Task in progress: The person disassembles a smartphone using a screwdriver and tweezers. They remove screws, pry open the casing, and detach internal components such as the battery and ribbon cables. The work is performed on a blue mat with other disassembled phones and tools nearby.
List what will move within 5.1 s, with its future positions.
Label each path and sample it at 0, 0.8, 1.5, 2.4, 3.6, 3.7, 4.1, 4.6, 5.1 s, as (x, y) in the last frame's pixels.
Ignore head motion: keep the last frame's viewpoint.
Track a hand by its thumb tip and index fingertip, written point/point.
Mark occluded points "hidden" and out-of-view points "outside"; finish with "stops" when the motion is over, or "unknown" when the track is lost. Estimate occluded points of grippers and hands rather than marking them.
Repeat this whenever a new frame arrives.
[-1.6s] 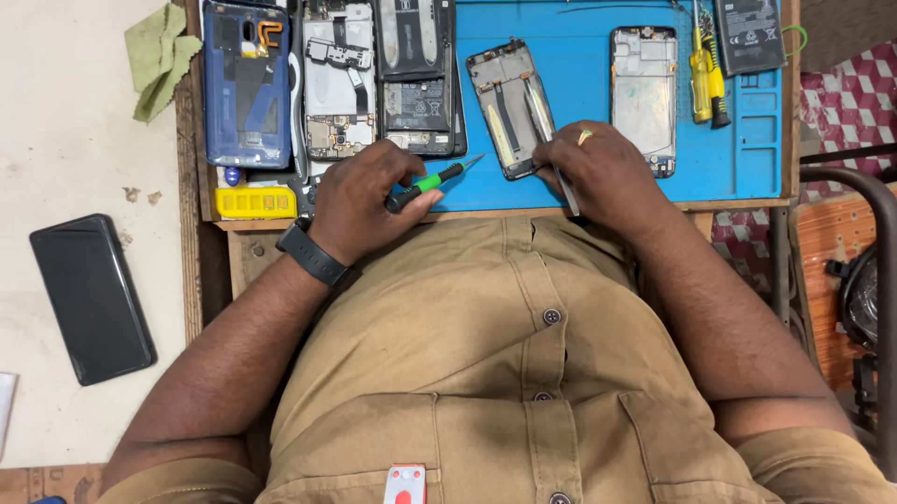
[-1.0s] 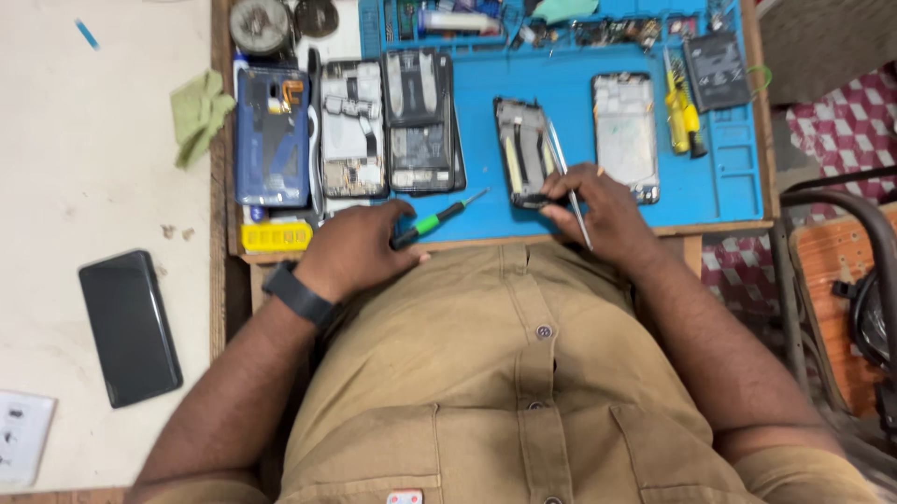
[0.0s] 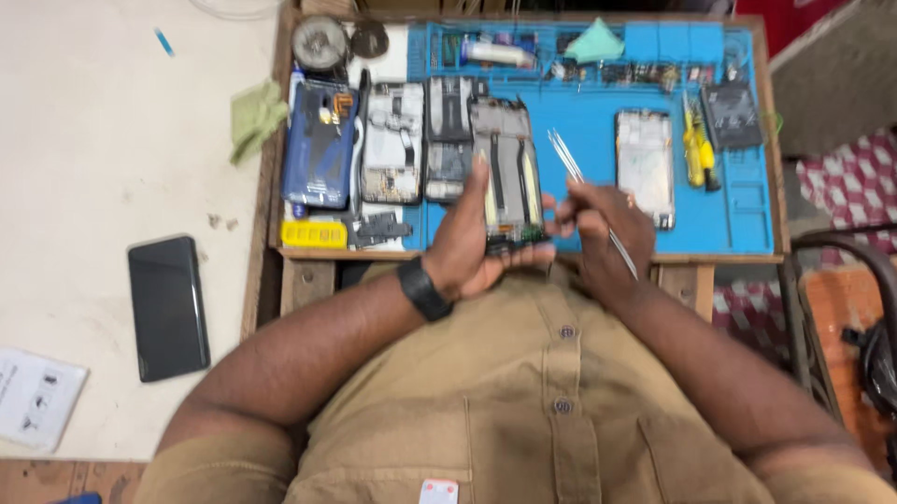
opened smartphone chassis with yellow adhesive strips: (507, 171) (491, 177) (492, 175) (470, 157) (462, 143) (433, 137) (408, 141) (401, 146) (402, 148)
metal tweezers: (594, 206) (552, 226) (573, 201) (630, 173) (664, 180) (671, 182) (734, 206) (666, 246) (652, 243)
small black speaker cover: (516, 244) (505, 230) (513, 228) (553, 205) stops
small green circuit board with black ribbon cable: (531, 232) (522, 221) (527, 216) (506, 211) (498, 205) (477, 196) (454, 193) stops
black ribbon cable with copper underside: (496, 179) (483, 178) (482, 175) (462, 161) (454, 153) (427, 144) (396, 145) (393, 150) (394, 152)
left hand: (467, 162)/(539, 185) (459, 161)/(520, 174) (453, 161)/(520, 167) (426, 159)/(502, 157) (408, 153)/(496, 145) (381, 149)/(471, 135) (352, 153)/(437, 132) (350, 159)/(428, 139) (352, 161)/(429, 142)
right hand: (586, 220)/(573, 185) (527, 243)/(533, 235) (531, 234)/(559, 220) (622, 167)/(603, 161) (665, 159)/(651, 151) (685, 164)/(666, 147) (688, 185)/(669, 188) (632, 246)/(633, 241) (622, 246)/(622, 238)

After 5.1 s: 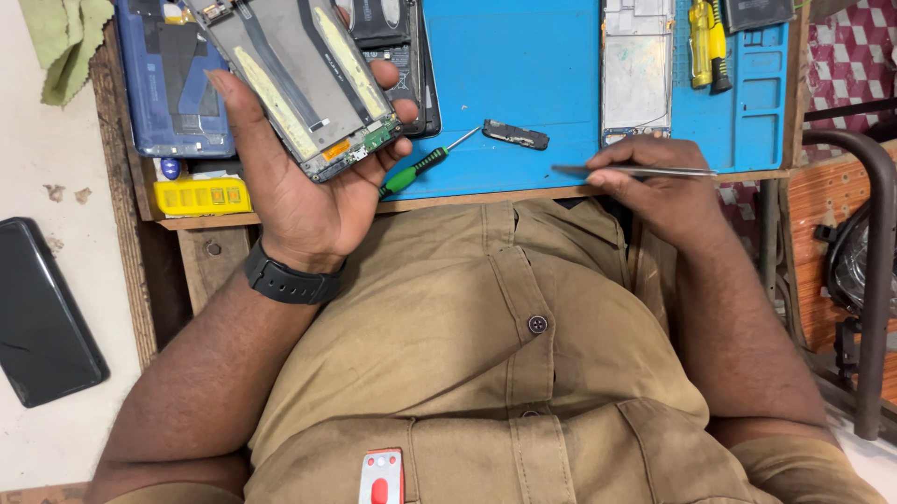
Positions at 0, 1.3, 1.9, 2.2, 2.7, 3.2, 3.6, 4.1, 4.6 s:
opened smartphone chassis with yellow adhesive strips: (292, 64) (266, 65) (246, 65) (241, 62) (232, 56) (238, 51) (254, 54) (307, 73) (325, 77)
green and black screwdriver: (425, 162) (425, 162) (425, 157) (455, 130) stops
metal tweezers: (635, 171) (603, 106) (495, 123) (534, 172) (556, 272) (626, 134) (588, 115) (609, 174) (655, 210)
small black speaker cover: (516, 134) (561, 117) (561, 113) (561, 112) (561, 112) (561, 112) (559, 116) (566, 155) (572, 174)
small green circuit board with black ribbon cable: (377, 136) (351, 124) (333, 119) (331, 120) (336, 126) (341, 121) (355, 129) (393, 157) (411, 164)
black ribbon cable with copper underside: (280, 73) (252, 70) (232, 69) (226, 66) (222, 64) (228, 59) (247, 66) (299, 89) (321, 93)
left hand: (207, 96)/(337, 48) (170, 109)/(310, 58) (143, 110)/(288, 52) (132, 108)/(283, 49) (130, 101)/(275, 31) (141, 102)/(284, 28) (162, 95)/(302, 31) (229, 110)/(360, 54) (255, 112)/(383, 66)
right hand: (600, 175)/(599, 164) (570, 138)/(586, 104) (495, 132)/(501, 119) (537, 181)/(502, 156) (556, 273)/(520, 264) (591, 143)/(588, 113) (584, 133)/(586, 104) (585, 164)/(595, 137) (595, 185)/(634, 166)

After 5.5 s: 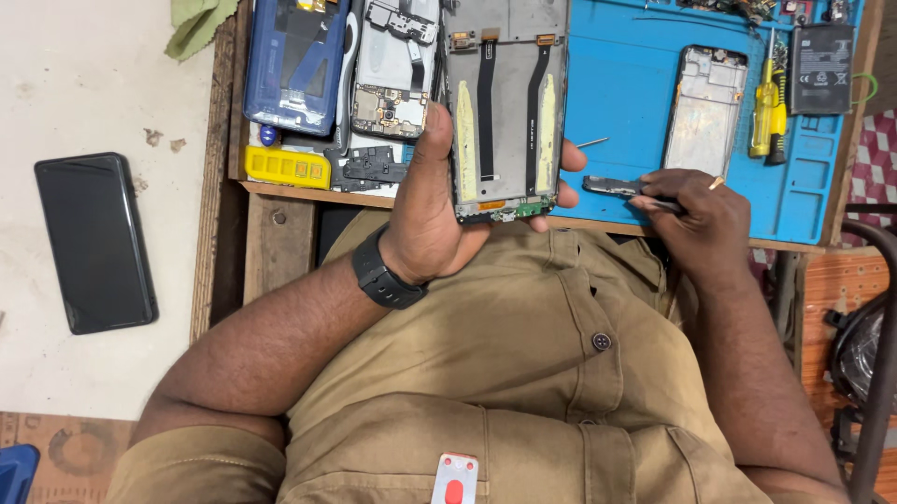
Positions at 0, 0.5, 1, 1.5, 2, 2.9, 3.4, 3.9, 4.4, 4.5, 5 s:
opened smartphone chassis with yellow adhesive strips: (507, 98) (533, 119) (546, 124) (544, 120) (540, 125) (550, 139) (529, 142) (513, 143) stops
metal tweezers: (659, 204) (688, 177) (711, 183) (646, 213) (790, 215) (726, 345) (653, 343) (642, 341) (644, 347) (646, 348) (658, 350)
small green circuit board with black ribbon cable: (530, 209) (553, 224) (554, 232) (550, 232) (548, 244) (560, 265) (564, 254) (561, 247) (571, 249) stops
black ribbon cable with copper underside: (486, 112) (517, 135) (523, 137) (519, 134) (516, 138) (523, 163) (517, 153) (503, 153) (508, 163) stops
left hand: (423, 114)/(548, 122) (465, 137)/(567, 146) (473, 141)/(576, 151) (462, 136)/(572, 149) (453, 131)/(581, 157) (455, 170)/(585, 177) (464, 171)/(578, 169) (461, 167)/(561, 127) (479, 198)/(563, 138) (483, 201)/(565, 142) (489, 191)/(573, 145)
right hand: (633, 197)/(656, 196) (665, 181)/(662, 175) (740, 154)/(708, 164) (650, 227)/(642, 197) (786, 222)/(749, 195) (698, 343)/(709, 306) (604, 332)/(628, 310) (602, 333)/(621, 314) (589, 315)/(610, 295) (589, 312)/(607, 293) (593, 309)/(609, 288)

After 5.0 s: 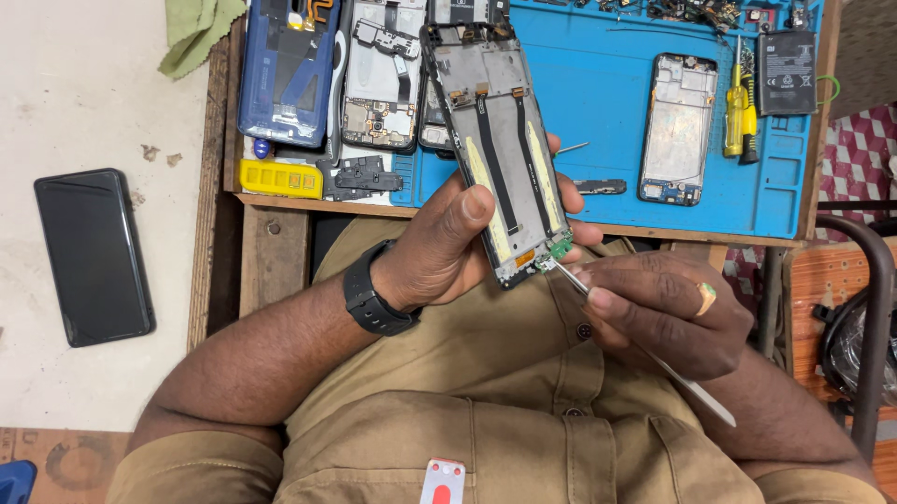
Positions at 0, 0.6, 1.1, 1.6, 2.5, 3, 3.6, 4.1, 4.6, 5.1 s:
opened smartphone chassis with yellow adhesive strips: (496, 151) (509, 148) (533, 145) (541, 147) (536, 138) (500, 127) (531, 157) (540, 164) (537, 161) (520, 157)
metal tweezers: (642, 342) (672, 333) (679, 332) (694, 312) (717, 287) (657, 257) (637, 291) (638, 286) (697, 226) (751, 159)
small green circuit board with black ribbon cable: (559, 249) (569, 251) (576, 250) (584, 230) (611, 203) (519, 224) (528, 262) (542, 265) (622, 170) (686, 100)
black ribbon cable with copper underside: (493, 165) (502, 162) (515, 165) (521, 168) (516, 156) (484, 133) (512, 162) (521, 169) (520, 164) (504, 160)
left hand: (471, 193)/(552, 146) (466, 182)/(561, 148) (478, 188)/(568, 150) (490, 189)/(572, 154) (489, 153)/(559, 153) (457, 120)/(541, 130) (481, 135)/(572, 166) (498, 147)/(573, 166) (493, 143)/(568, 169) (478, 137)/(558, 163)
right hand: (579, 305)/(593, 283) (607, 295)/(619, 272) (612, 284)/(634, 275) (634, 274)/(651, 262) (670, 247)/(684, 232) (601, 231)/(610, 210) (569, 264)/(579, 251) (571, 257)/(582, 241) (623, 193)/(628, 179) (696, 132)/(694, 121)

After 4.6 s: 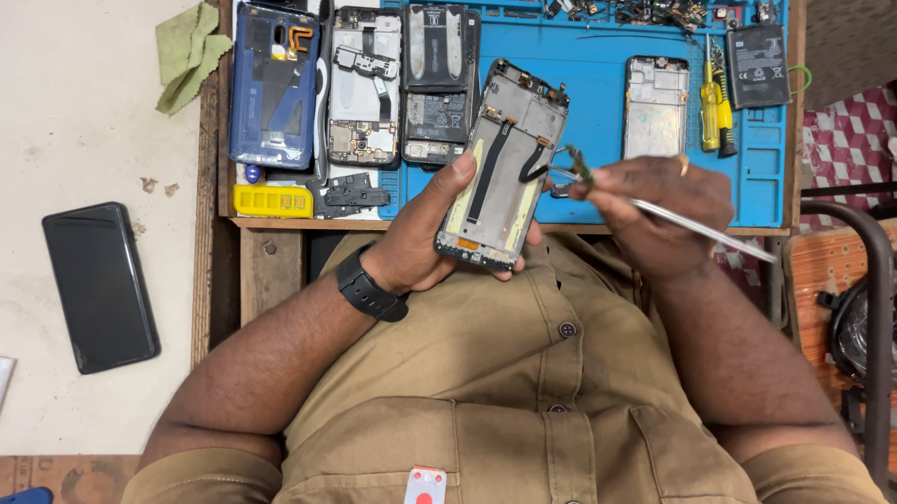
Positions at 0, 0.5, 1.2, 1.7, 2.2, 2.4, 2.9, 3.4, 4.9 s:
opened smartphone chassis with yellow adhesive strips: (503, 167) (489, 164) (428, 142) (437, 147) (439, 149) (440, 149) (484, 152) (494, 149) (537, 187)
metal tweezers: (662, 214) (706, 146) (814, 78) (669, 61) (686, 40) (801, 26) (666, 206) (594, 298) (682, 196)
small green circuit board with black ribbon cable: (579, 167) (631, 97) (759, 21) (715, 23) (678, 24) (665, 25) (665, 25) (665, 25) hidden
black ribbon cable with copper underside: (488, 171) (474, 168) (415, 145) (423, 150) (427, 151) (428, 154) (465, 166) (471, 166) (508, 211)
left hand: (458, 152)/(536, 171) (445, 148)/(527, 167) (380, 135)/(476, 134) (387, 140)/(482, 140) (390, 142)/(485, 141) (391, 144)/(487, 138) (409, 165)/(526, 147) (411, 165)/(529, 155) (459, 210)/(553, 214)
right hand: (590, 189)/(592, 175) (652, 126)/(649, 116) (762, 50)/(762, 42) (662, 38)/(661, 26) (652, 19)/(654, 14) outside/(736, 1) (620, 176)/(627, 153) (535, 279)/(542, 256) (616, 193)/(617, 167)

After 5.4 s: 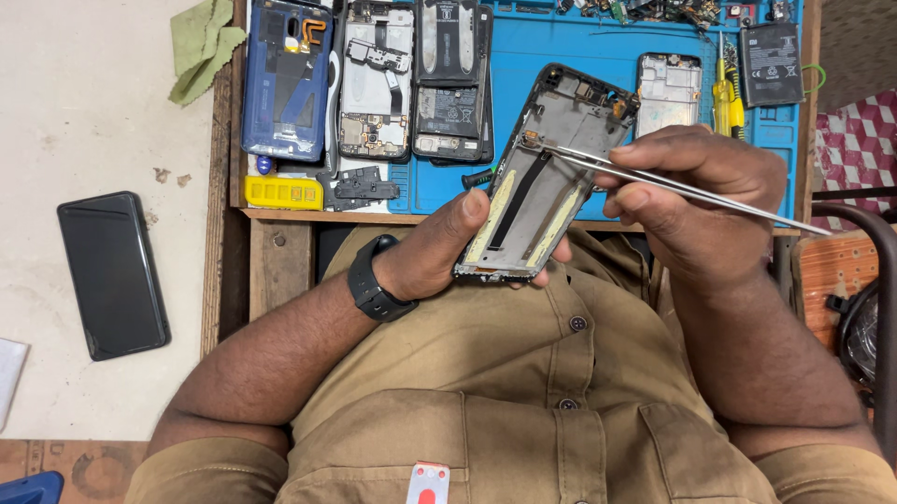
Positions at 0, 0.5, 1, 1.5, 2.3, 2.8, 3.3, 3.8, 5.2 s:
opened smartphone chassis with yellow adhesive strips: (548, 175) (548, 179) (551, 177) (546, 175) (522, 149) (512, 139) (487, 127) (511, 137) (497, 149)
metal tweezers: (684, 189) (692, 189) (689, 193) (664, 232) (664, 289) (678, 310) (711, 275) (650, 237) (667, 258)
black ribbon cable with copper underside: (517, 200) (519, 202) (522, 200) (518, 206) (508, 219) (509, 244) (481, 190) (500, 211) (513, 225)
left hand: (470, 194)/(562, 206) (469, 196)/(564, 206) (475, 196)/(563, 206) (475, 187)/(566, 195) (456, 167)/(549, 182) (439, 157)/(540, 158) (416, 133)/(530, 134) (444, 154)/(544, 155) (443, 212)/(545, 142)
right hand: (630, 188)/(630, 160) (635, 188)/(631, 162) (625, 182)/(624, 164) (600, 211)/(599, 197) (581, 270)/(585, 254) (604, 304)/(601, 283) (652, 271)/(643, 247) (589, 233)/(585, 210) (600, 257)/(598, 228)

